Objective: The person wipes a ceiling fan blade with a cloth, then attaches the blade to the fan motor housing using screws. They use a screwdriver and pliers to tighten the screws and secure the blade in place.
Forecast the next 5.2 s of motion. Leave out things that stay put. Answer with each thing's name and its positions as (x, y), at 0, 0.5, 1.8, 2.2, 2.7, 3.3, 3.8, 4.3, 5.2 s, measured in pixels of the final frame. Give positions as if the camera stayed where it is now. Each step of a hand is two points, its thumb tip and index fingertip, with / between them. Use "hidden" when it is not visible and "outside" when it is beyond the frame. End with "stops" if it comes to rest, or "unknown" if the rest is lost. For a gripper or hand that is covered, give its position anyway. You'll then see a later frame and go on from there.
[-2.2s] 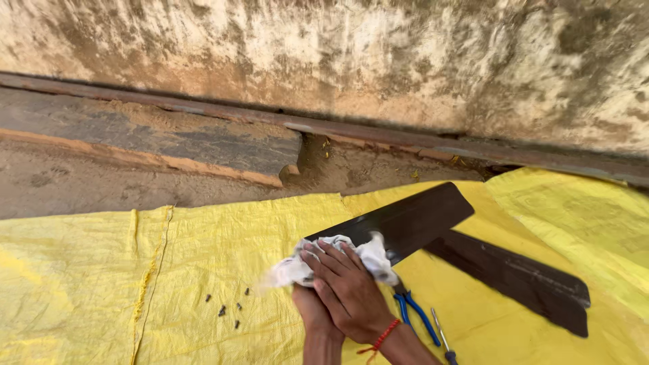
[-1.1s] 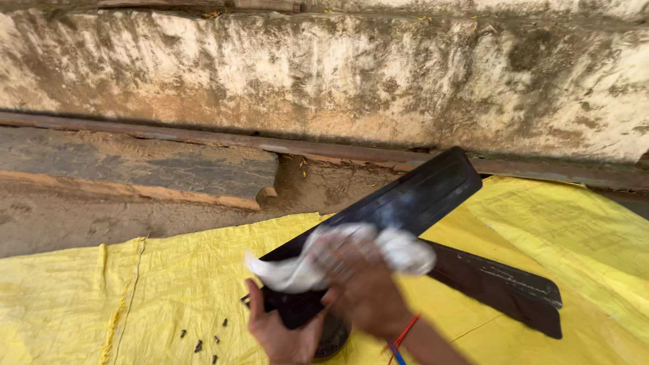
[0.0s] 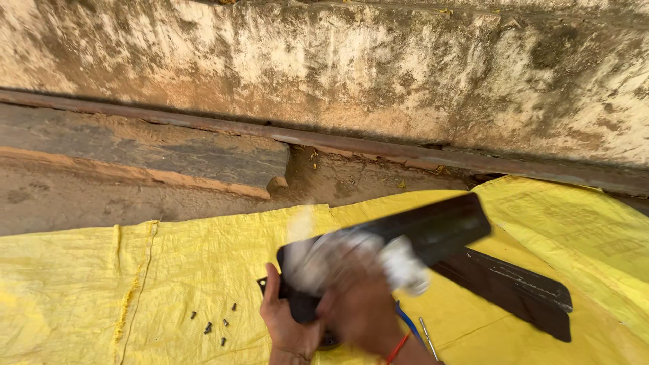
dark brown fan blade: (385, 245) (358, 240) (393, 217) (361, 211) (354, 209) (356, 216) (353, 222) (362, 240) (421, 247)
white cloth: (350, 258) (436, 199) (343, 232) (409, 181) (367, 196) (381, 190) (486, 306) stops
round dark fan motor housing: (327, 333) (327, 333) (327, 333) (327, 333) (327, 333) (327, 333) (327, 333) (327, 333) (323, 304)
left hand: (267, 270)/(311, 254) (243, 266)/(287, 242) (298, 247)/(306, 244) (242, 257)/(273, 242) (248, 257)/(279, 243) (247, 265)/(274, 250) (259, 267)/(278, 260) (348, 277)/(349, 258) (333, 300)/(327, 284)
right hand: (341, 278)/(342, 244) (396, 214)/(406, 183) (319, 273)/(312, 241) (385, 202)/(383, 176) (375, 228)/(363, 202) (388, 222)/(381, 195) (449, 292)/(456, 282) (372, 245)/(351, 256) (387, 272)/(390, 270)

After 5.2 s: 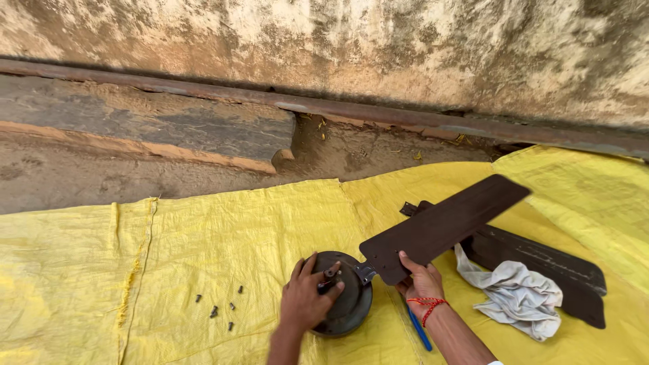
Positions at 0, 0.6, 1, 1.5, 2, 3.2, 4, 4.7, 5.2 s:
dark brown fan blade: (441, 228) (435, 258) (444, 259) (444, 261) (446, 258) (446, 256) (448, 260) (441, 257) (433, 253)
round dark fan motor housing: (335, 294) (325, 298) (329, 295) (329, 295) (329, 295) (325, 297) stops
small dark screw: (232, 305) (232, 305) (235, 298) (239, 290) (352, 260) hidden hidden (363, 281) (353, 278)
left hand: (344, 286)/(337, 267) (333, 292)/(332, 273) (247, 305)/(235, 283) (246, 293)/(245, 294) (353, 260)/(350, 259) (345, 299)/(364, 302) (377, 301)/(371, 296) (373, 296)/(365, 287) (365, 291)/(356, 282)
right hand: (402, 254)/(405, 251) (393, 272)/(399, 279) (400, 276)/(402, 286) (408, 280)/(410, 300) (360, 270)/(350, 248) (376, 265)/(378, 259) (372, 275)/(369, 271) (369, 280)/(369, 277) (360, 278)/(359, 277)

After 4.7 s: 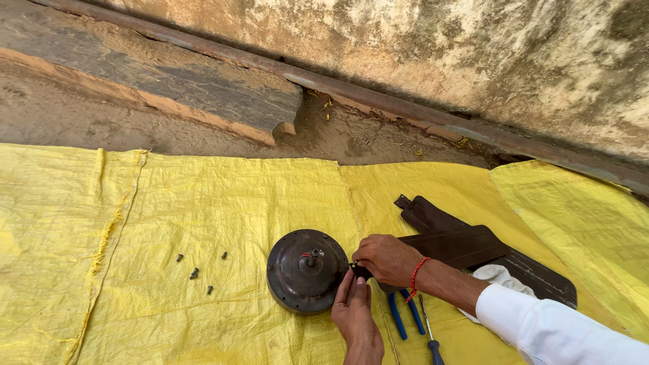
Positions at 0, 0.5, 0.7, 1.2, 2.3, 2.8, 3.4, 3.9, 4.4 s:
dark brown fan blade: (434, 251) (427, 247) (426, 247) (425, 244) stops
small dark screw: (354, 264) (345, 259) (346, 261) (345, 254) (342, 256) (344, 257) hidden hidden hidden
left hand: (359, 280)/(352, 270) (351, 274)/(343, 264) (356, 276)/(345, 266) (356, 270)/(346, 262) (340, 265)/(293, 250) (337, 272)/(296, 244) (354, 293)/(346, 302) (362, 276)/(357, 274) (359, 273)/(358, 275)
right hand: (358, 263)/(358, 261) (350, 260)/(349, 260) (350, 262)/(352, 262) (349, 257)/(348, 254) (348, 259)/(348, 255) (350, 260)/(344, 255) (353, 264)/(349, 258) (352, 260)/(358, 258) (349, 264)/(351, 262)

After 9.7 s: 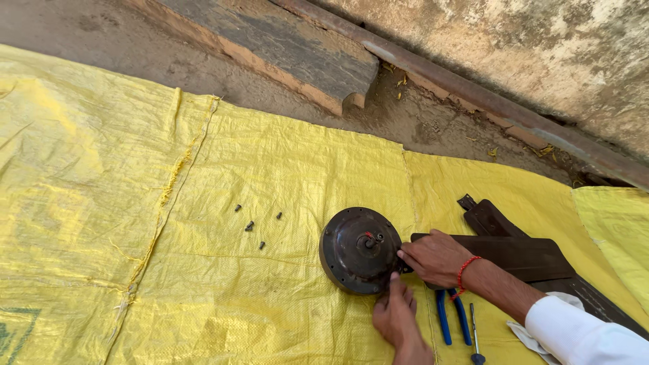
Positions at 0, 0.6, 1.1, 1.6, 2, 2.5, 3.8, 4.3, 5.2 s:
dark brown fan blade: (489, 258) (496, 286) (504, 296) (503, 297) (504, 301) (501, 301) (500, 286) stops
small dark screw: (262, 245) (262, 245) (262, 245) (262, 245) (262, 245) (262, 244) (401, 262) stops
left hand: (393, 279)/(398, 288) (372, 262)/(328, 236) (373, 264)/(329, 239) (372, 264)/(328, 240) (370, 265)/(329, 240) (268, 246)/(260, 239) (401, 280)/(357, 218) (399, 278)/(359, 223) (395, 267)/(358, 223)
right hand: (402, 257)/(416, 261) (458, 303)/(432, 233) (451, 315)/(439, 242) (451, 314)/(438, 240) (449, 319)/(439, 240) (431, 259)/(427, 225) (408, 265)/(405, 264) (404, 266)/(401, 264) (400, 267)/(403, 263)

